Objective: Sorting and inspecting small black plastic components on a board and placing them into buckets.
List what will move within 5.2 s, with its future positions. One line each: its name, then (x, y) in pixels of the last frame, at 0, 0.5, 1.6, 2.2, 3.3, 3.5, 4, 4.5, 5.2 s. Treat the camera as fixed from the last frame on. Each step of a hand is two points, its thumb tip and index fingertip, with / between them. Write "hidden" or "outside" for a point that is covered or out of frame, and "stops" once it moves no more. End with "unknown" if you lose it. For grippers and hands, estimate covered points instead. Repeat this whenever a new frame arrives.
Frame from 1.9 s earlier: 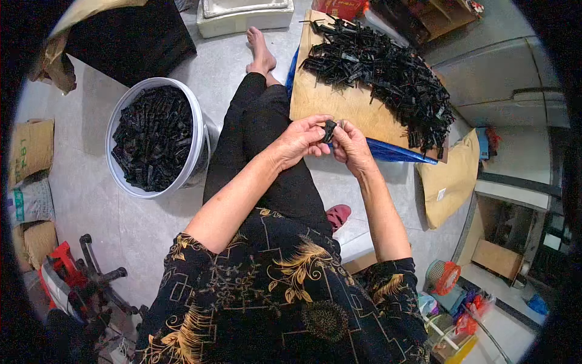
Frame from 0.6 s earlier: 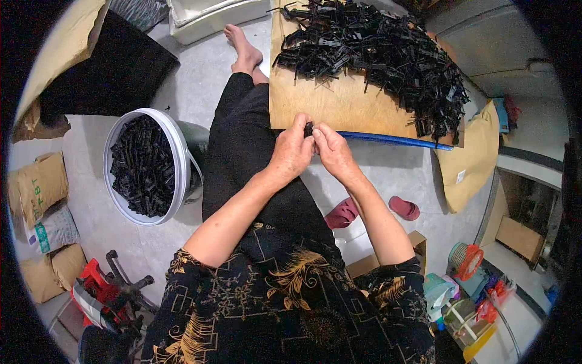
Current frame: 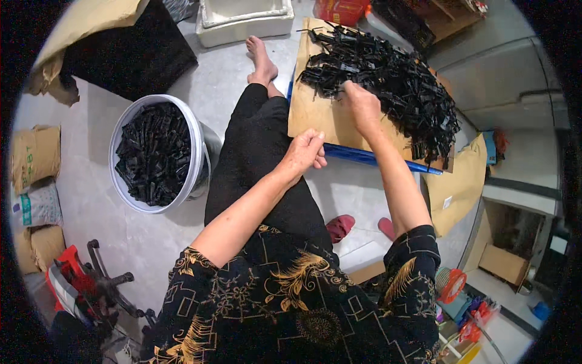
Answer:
small black plastic component: (342, 89) (337, 130) (322, 145) (323, 144) (324, 144) (327, 149) (328, 150) (328, 144) (323, 144)
left hand: (324, 134)/(322, 146) (334, 149)/(325, 127) (326, 156)/(325, 141) (323, 152)/(324, 136) (320, 141)/(328, 130) (325, 147)/(335, 136) (332, 157)/(337, 145) (324, 151)/(327, 138) (322, 148)/(326, 136)
right hand: (343, 95)/(345, 89) (352, 131)/(348, 133) (331, 148)/(330, 156) (326, 147)/(326, 155) (339, 144)/(338, 145) (338, 143)/(337, 142) (336, 147)/(329, 146) (337, 146)/(328, 154) (327, 143)/(321, 144)

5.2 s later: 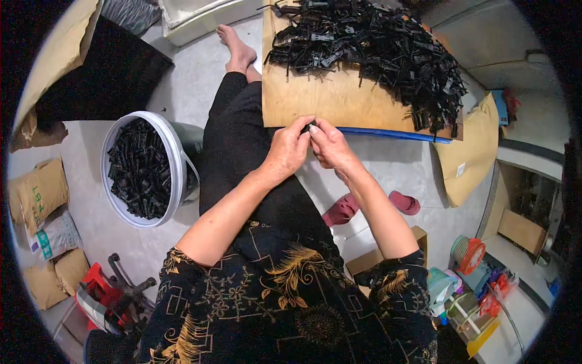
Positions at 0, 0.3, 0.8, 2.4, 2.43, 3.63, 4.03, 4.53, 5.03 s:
small black plastic component: (307, 127) (238, 112) hidden hidden hidden hidden hidden hidden hidden
small black plastic component: hidden hidden (363, 75) (309, 132) (309, 132) (300, 125) (308, 138) (312, 129) (312, 130)
left hand: (306, 132)/(310, 118) (228, 119)/(228, 98) (138, 138)/(127, 124) (316, 140)/(313, 125) (316, 140)/(313, 125) (297, 127)/(302, 110) (308, 138)/(319, 124) (311, 136)/(316, 122) (312, 136)/(314, 122)
right hand: (310, 126)/(305, 127) (343, 95)/(350, 87) (364, 80)/(368, 70) (317, 136)/(315, 140) (317, 135)/(315, 140) (322, 128)/(319, 129) (317, 130)/(313, 132) (324, 133)/(312, 135) (317, 131)/(310, 130)

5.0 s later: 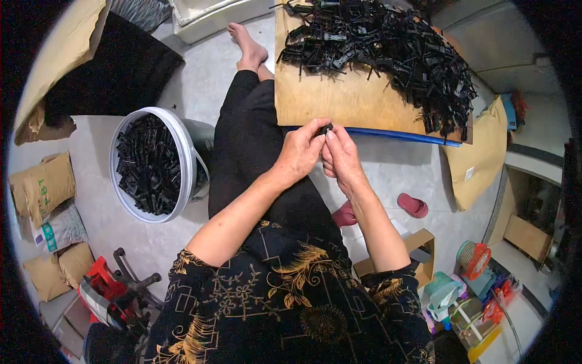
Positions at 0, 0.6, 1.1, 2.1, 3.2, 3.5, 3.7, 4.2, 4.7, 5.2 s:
small black plastic component: (325, 129) (311, 116) (303, 138) hidden hidden (296, 150) (297, 154) (303, 168) hidden hidden
small black plastic component: hidden hidden (350, 71) (319, 125) (322, 130) (303, 120) (313, 127) (323, 132) (326, 126) (324, 127)
left hand: (324, 136)/(326, 121) (315, 126)/(315, 106) (310, 116)/(308, 121) (331, 137)/(327, 119) (321, 137)/(321, 122) (307, 124)/(310, 104) (310, 126)/(319, 111) (329, 143)/(334, 124) (327, 136)/(329, 120) (322, 134)/(325, 117)
right hand: (329, 131)/(322, 130) (331, 97)/(335, 88) (349, 77)/(355, 75) (333, 129)/(330, 134) (325, 134)/(324, 141) (326, 133)/(321, 135) (330, 127)/(327, 133) (331, 132)/(330, 131) (334, 129)/(326, 133) (328, 129)/(322, 132)

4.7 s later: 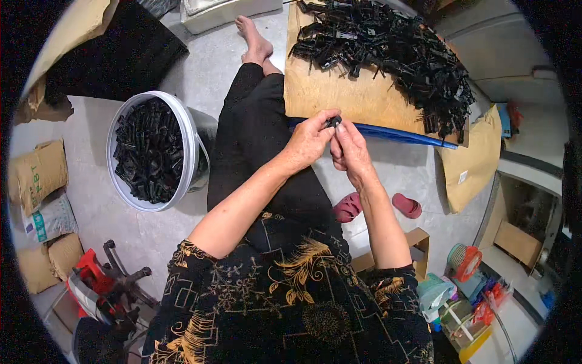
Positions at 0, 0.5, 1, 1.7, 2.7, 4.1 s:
small black plastic component: (333, 121) (331, 122) (291, 105) hidden hidden hidden
left hand: (333, 131)/(335, 116) (328, 129)/(332, 112) (292, 114)/(297, 97) (135, 150)/(132, 136) (151, 156)/(144, 145) (295, 107)/(304, 103)
right hand: (340, 124)/(332, 128) (335, 123)/(329, 126) (333, 99)/(330, 92) (315, 67)/(322, 52) (309, 13)/(322, 7) (335, 109)/(330, 92)

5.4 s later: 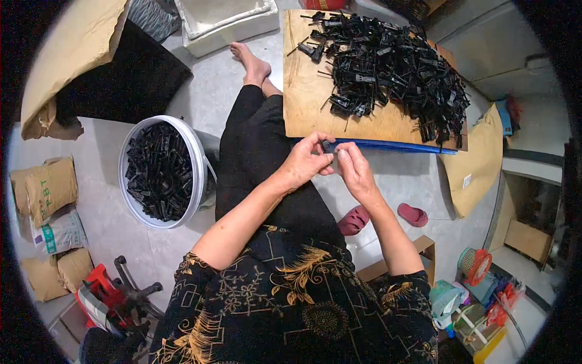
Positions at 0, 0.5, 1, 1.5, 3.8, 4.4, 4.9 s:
small black plastic component: (327, 147) (327, 148) (324, 143) (316, 141) (328, 143) (323, 137) (324, 139)
left hand: (333, 156)/(332, 141) (332, 156)/(332, 145) (325, 150)/(322, 136) (320, 141)/(322, 127) (326, 150)/(330, 137) (321, 144)/(326, 131) (324, 147)/(326, 133)
right hand: (342, 153)/(340, 151) (334, 154)/(335, 156) (330, 149)/(330, 148) (343, 146)/(339, 147) (330, 145)/(327, 147) (329, 140)/(320, 145) (327, 138)/(322, 145)

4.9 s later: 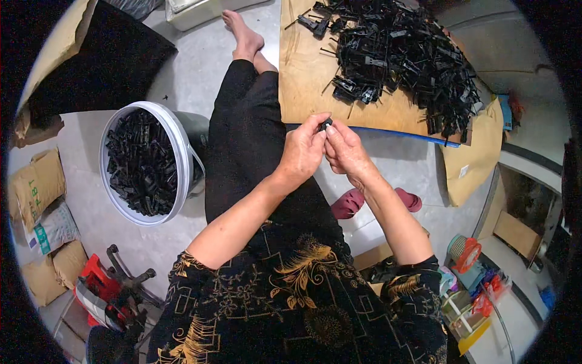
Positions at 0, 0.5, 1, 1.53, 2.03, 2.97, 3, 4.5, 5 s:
small black plastic component: (325, 124) (321, 118) (314, 139) (309, 146) (304, 154) hidden hidden (306, 168) hidden
small black plastic component: hidden hidden (353, 80) (364, 72) (331, 128) (331, 133) (331, 133) (327, 143) (337, 136)
left hand: (324, 133)/(327, 117) (324, 127)/(324, 106) (319, 113)/(320, 121) (318, 113)/(328, 111) (310, 112)/(339, 119) (339, 145)/(337, 126) (338, 145)/(336, 126) (329, 144)/(341, 128) (337, 145)/(343, 128)
right hand: (329, 125)/(322, 131) (332, 114)/(331, 111) (351, 84)/(358, 77) (370, 66)/(371, 78) (348, 129)/(337, 115) (342, 137)/(337, 139) (341, 137)/(336, 140) (337, 135)/(332, 129) (345, 131)/(338, 137)

